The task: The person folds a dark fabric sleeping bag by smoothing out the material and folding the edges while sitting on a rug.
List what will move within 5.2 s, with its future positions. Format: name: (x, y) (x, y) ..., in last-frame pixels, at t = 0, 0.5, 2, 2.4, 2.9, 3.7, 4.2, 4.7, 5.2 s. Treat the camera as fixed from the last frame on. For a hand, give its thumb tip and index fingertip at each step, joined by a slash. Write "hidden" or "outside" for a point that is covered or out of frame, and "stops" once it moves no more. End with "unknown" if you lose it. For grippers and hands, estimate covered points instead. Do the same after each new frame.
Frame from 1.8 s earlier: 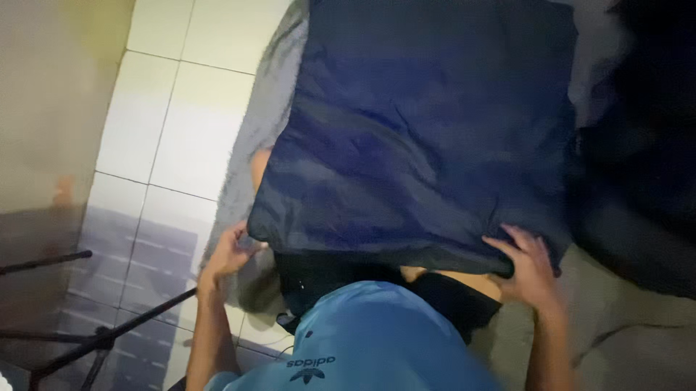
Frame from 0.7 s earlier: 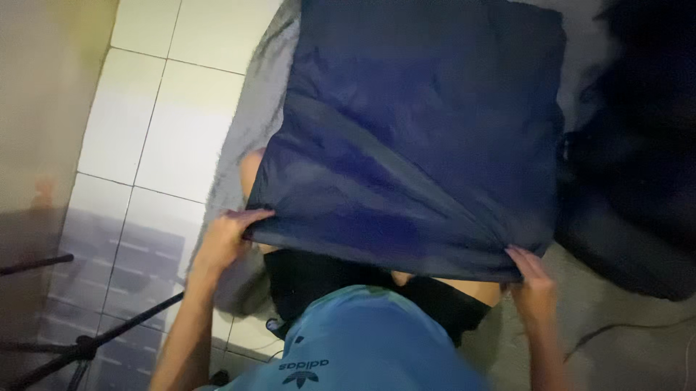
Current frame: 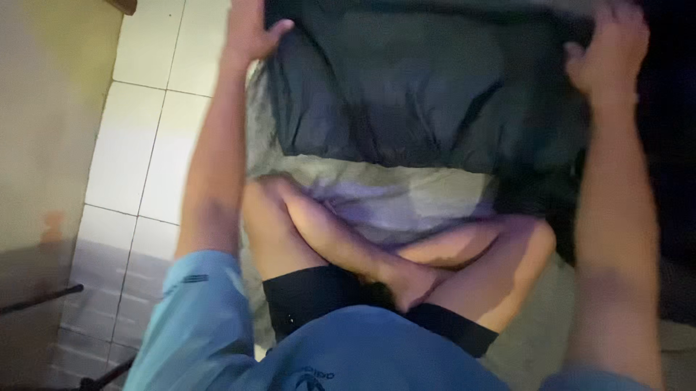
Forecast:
dark navy sleeping bag: (430, 81) (419, 90) (400, 103) (401, 105) (407, 98) (407, 94) (406, 95) (401, 101) (407, 100)
left hand: (286, 26)/outside (294, 133)/(282, 131) (251, 127)/(243, 129) (326, 136)/(308, 114) (398, 139)/(400, 103) (364, 78)/(352, 40) (346, 77)/(329, 34) (333, 87)/(330, 70) (362, 153)/(355, 129)
right hand: (569, 57)/(589, 23) (489, 153)/(514, 138) (478, 160)/(498, 143) (463, 153)/(482, 131) (391, 125)/(401, 96) (418, 81)/(430, 43) (471, 74)/(503, 45) (478, 91)/(511, 70) (458, 159)/(480, 144)

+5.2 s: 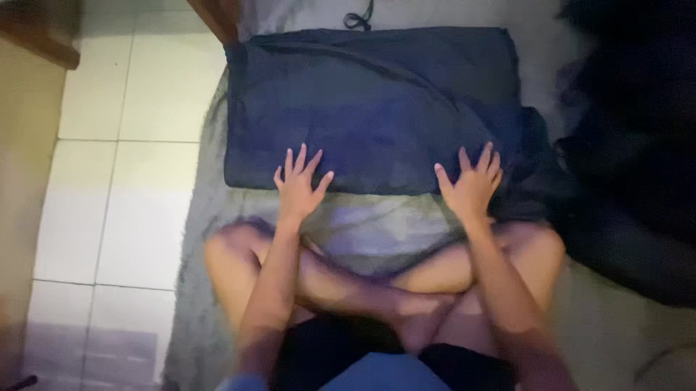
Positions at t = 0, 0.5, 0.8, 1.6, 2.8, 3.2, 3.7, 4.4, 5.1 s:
dark navy sleeping bag: (372, 112) (370, 117) (373, 116) (377, 110) (303, 116) (313, 121) (386, 128) (379, 117) (371, 123)
left hand: (332, 175)/(322, 151) (353, 184)/(342, 154) (373, 197)/(364, 158) (371, 183)/(371, 160) (246, 173)/(236, 172) (255, 171)/(247, 171) (319, 173)/(315, 174) (339, 76)/(337, 91) (325, 134)/(306, 138)
right hand: (437, 166)/(457, 147) (458, 180)/(496, 186) (464, 152)/(479, 169) (469, 148)/(498, 154) (352, 151)/(378, 145) (362, 146)/(382, 142) (433, 170)/(469, 151) (393, 191)/(388, 164) (414, 172)/(448, 155)

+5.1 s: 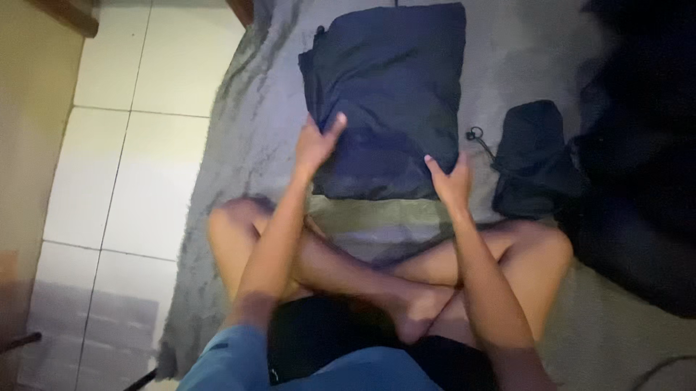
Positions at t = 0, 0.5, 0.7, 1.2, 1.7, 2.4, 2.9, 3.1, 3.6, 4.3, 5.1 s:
dark navy sleeping bag: (386, 103) (384, 102) (385, 102) (400, 101) (362, 107) (351, 108) (410, 100) (413, 102) (402, 107) (406, 103) (408, 117)
left hand: (338, 110)/(318, 114) (319, 118)/(311, 125) (323, 126)/(303, 130) (345, 106)/(327, 99) (271, 146)/(256, 155) (431, 209)/(361, 164) (359, 189)/(364, 129) (409, 198)/(417, 142) (427, 175)/(431, 129) (437, 174)/(459, 137) (371, 187)/(396, 164)
right hand: (426, 157)/(463, 143) (420, 163)/(450, 149) (425, 151)/(452, 149) (441, 125)/(448, 137) (316, 180)/(310, 188) (404, 88)/(431, 63) (464, 136)/(485, 140) (496, 134)/(515, 113) (463, 166)/(462, 143) (446, 160)/(451, 163) (437, 198)/(433, 157)

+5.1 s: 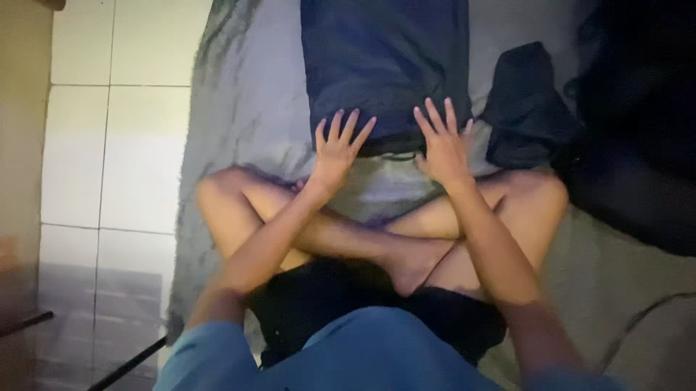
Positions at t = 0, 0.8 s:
left hand: (354, 145)/(376, 117) (322, 128)/(324, 93)
right hand: (421, 152)/(415, 108) (423, 112)/(444, 95)

